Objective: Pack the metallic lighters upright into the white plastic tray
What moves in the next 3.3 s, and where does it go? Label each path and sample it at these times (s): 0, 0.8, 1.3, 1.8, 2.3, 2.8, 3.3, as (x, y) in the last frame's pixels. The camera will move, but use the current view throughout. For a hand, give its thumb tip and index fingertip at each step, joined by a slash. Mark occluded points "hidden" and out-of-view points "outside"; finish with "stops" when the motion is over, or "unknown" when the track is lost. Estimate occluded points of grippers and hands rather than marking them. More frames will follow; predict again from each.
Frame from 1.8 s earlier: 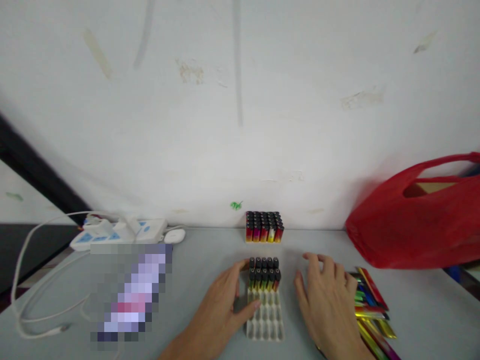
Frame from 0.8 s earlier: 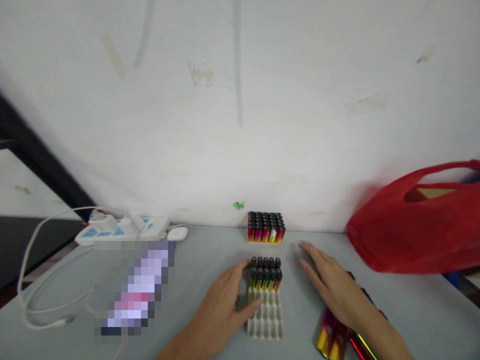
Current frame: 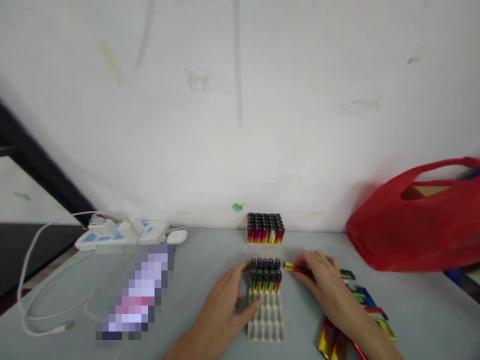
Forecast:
red and gold lighter: (296, 268) (318, 280) (302, 274) (296, 267) (292, 276) (299, 279) (295, 287)
left hand: (254, 301)/(252, 264) (255, 302)/(253, 265) (255, 303)/(254, 265) (256, 303)/(253, 265) (256, 302)/(254, 265) (257, 310)/(251, 265) (260, 321)/(251, 264)
right hand: (295, 271)/(295, 272) (308, 250)/(310, 274) (297, 256)/(288, 270) (290, 259)/(290, 282) (288, 263)/(292, 288) (294, 259)/(301, 298) (287, 270)/(296, 303)

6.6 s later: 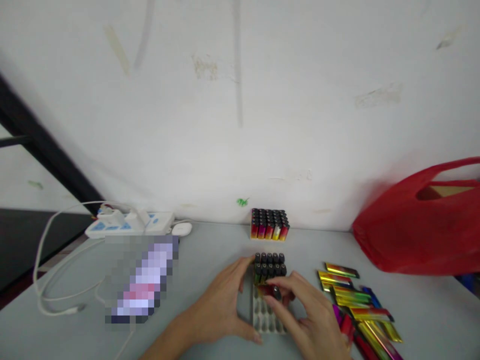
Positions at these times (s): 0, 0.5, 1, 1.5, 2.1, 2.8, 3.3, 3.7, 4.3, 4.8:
red and gold lighter: (269, 291) (265, 296) (266, 293) (264, 286) (259, 286) stops
green and gold lighter: (342, 270) (342, 270) (342, 270) (342, 270) (342, 270) (331, 267) (306, 258) (303, 265) (294, 274) (296, 271)
left hand: (271, 350)/(265, 259) (271, 352)/(265, 258) (271, 349)/(266, 261) (270, 348)/(265, 261) (271, 347)/(263, 259) (265, 337)/(257, 254) (264, 338)/(257, 255) (266, 339)/(260, 257) stops
right hand: (270, 299)/(268, 286) (263, 306)/(264, 292) (264, 301)/(263, 288) (272, 296)/(263, 276) (269, 306)/(255, 275) (324, 259)/(323, 263) (312, 265)/(300, 255) (303, 266)/(295, 251) (294, 274)/(283, 264) (289, 268)/(286, 272)

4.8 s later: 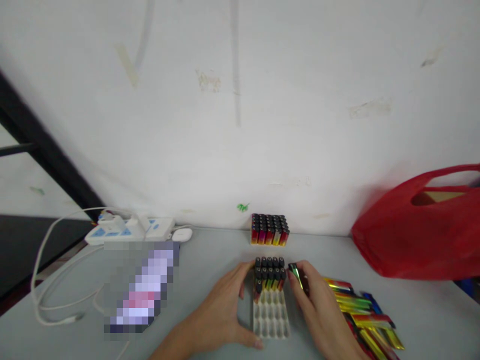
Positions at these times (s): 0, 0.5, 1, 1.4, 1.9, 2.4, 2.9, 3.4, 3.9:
green and gold lighter: (297, 277) (301, 283) (301, 285) (301, 287) (301, 287) (299, 287) (302, 286) (303, 284) (301, 288)
right hand: (290, 274)/(287, 278) (296, 263)/(294, 299) (295, 262)/(293, 298) (295, 261)/(291, 297) (295, 263)/(297, 301) (293, 264)/(293, 299) (294, 264)/(299, 300) (293, 270)/(302, 297) (292, 266)/(299, 306)

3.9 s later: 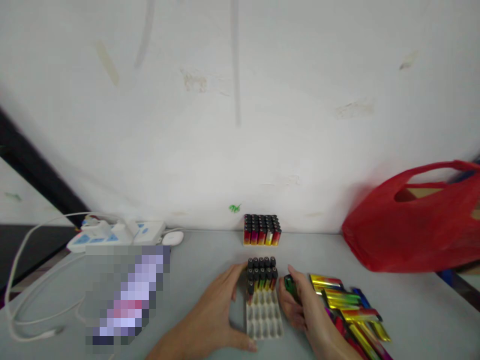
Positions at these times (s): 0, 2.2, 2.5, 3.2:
green and gold lighter: (291, 287) (286, 296) (279, 295) (262, 291)
right hand: (283, 265)/(290, 305) (277, 285)/(279, 305) unknown

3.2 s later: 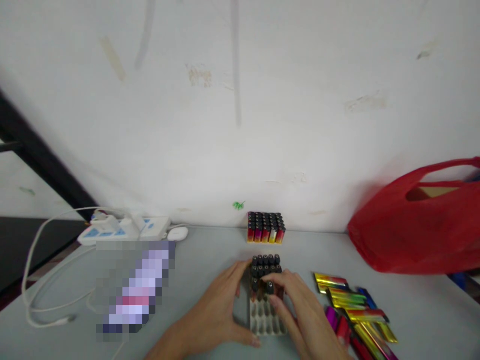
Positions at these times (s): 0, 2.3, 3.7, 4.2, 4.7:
silver and gold lighter: (330, 281) (330, 281) (314, 266) (314, 254) (313, 266)
left hand: (265, 346)/(262, 265) (282, 252)/(291, 324) (237, 257)/(231, 281) (227, 254)/(235, 271) (227, 251)/(225, 278)

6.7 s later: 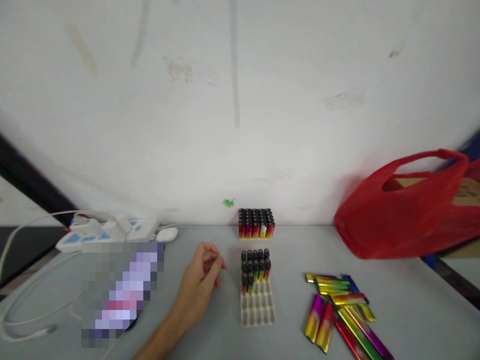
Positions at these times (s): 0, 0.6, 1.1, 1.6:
silver and gold lighter: hidden hidden (317, 255) (294, 256)
left hand: (224, 255)/(219, 257) (227, 258)/(221, 259) (232, 288)/(231, 247) (248, 338)/(239, 248)

